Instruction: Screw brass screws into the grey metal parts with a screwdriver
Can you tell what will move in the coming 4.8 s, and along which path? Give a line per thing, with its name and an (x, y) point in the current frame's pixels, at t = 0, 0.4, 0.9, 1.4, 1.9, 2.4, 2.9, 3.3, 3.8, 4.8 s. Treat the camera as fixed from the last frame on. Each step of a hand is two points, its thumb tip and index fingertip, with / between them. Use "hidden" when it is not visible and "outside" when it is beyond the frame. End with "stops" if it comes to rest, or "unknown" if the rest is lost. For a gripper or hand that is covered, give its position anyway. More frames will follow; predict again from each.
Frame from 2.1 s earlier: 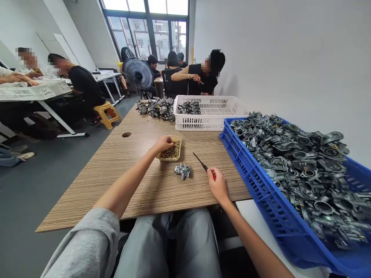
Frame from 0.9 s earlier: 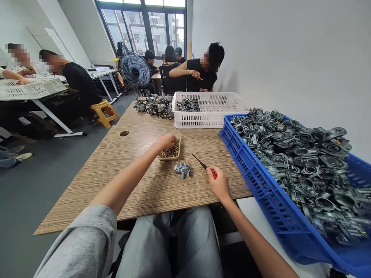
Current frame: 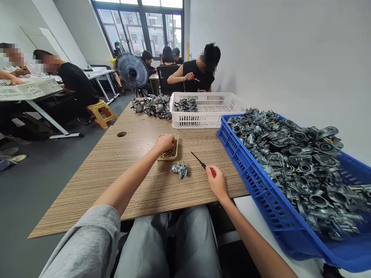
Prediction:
red and black screwdriver: (204, 165) (205, 166) (206, 161) (192, 217) (195, 245) (195, 250) (198, 246) (200, 244) (209, 231) (205, 178)
left hand: (173, 145)/(173, 146) (172, 146)/(173, 147) (175, 144)/(174, 145) (177, 217)/(181, 217) (180, 244)/(182, 241) (186, 247)/(186, 242) (189, 249)/(191, 242) (190, 248)/(192, 244) (178, 173)/(182, 171) (186, 176)/(185, 170)
right hand: (207, 167)/(206, 171) (207, 167)/(206, 171) (212, 165)/(210, 169) (182, 217)/(183, 222) (184, 254)/(185, 256) (182, 258)/(182, 255) (188, 252)/(187, 250) (189, 248)/(188, 250) (202, 228)/(197, 233) (211, 188)/(211, 181)

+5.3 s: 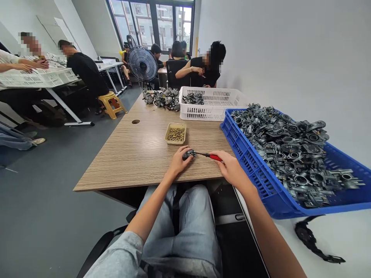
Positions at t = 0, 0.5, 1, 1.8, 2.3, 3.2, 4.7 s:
red and black screwdriver: (208, 155) (207, 158) (208, 158) (206, 159) (204, 160) (201, 160) (205, 159)
right hand: (217, 161)/(208, 156) (215, 162)/(204, 160) (217, 162)/(205, 161) (210, 163)/(211, 159) (207, 164)/(209, 156) (207, 166)/(206, 163) (210, 163)/(211, 162)

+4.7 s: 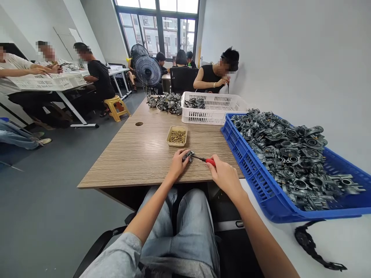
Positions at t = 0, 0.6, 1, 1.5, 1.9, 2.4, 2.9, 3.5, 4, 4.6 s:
right hand: (210, 164)/(211, 163) (207, 166)/(203, 163) (204, 164)/(207, 164) (203, 168)/(203, 165) (205, 164)/(208, 163) (206, 167)/(207, 161) (207, 164)/(210, 162) (210, 163)/(212, 162) (210, 163)/(211, 161) (211, 166)/(210, 161)

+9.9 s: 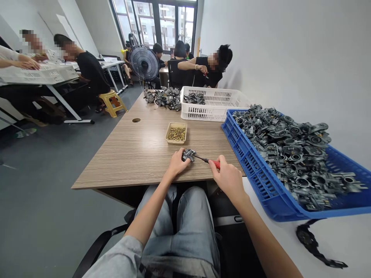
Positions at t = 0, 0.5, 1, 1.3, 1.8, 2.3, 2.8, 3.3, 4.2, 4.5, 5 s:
red and black screwdriver: (208, 161) (208, 159) (205, 161) (202, 166) (211, 156) (209, 157) (209, 159) (205, 160) (206, 160) stops
right hand: (211, 162)/(216, 164) (211, 161)/(215, 162) (209, 167)/(208, 162) (205, 165)/(211, 170) (218, 158)/(217, 156) (216, 160)/(212, 156) (212, 160)/(215, 162) (211, 166)/(208, 162) (208, 163)/(214, 164) (210, 166)/(210, 161) (212, 162)/(217, 163)

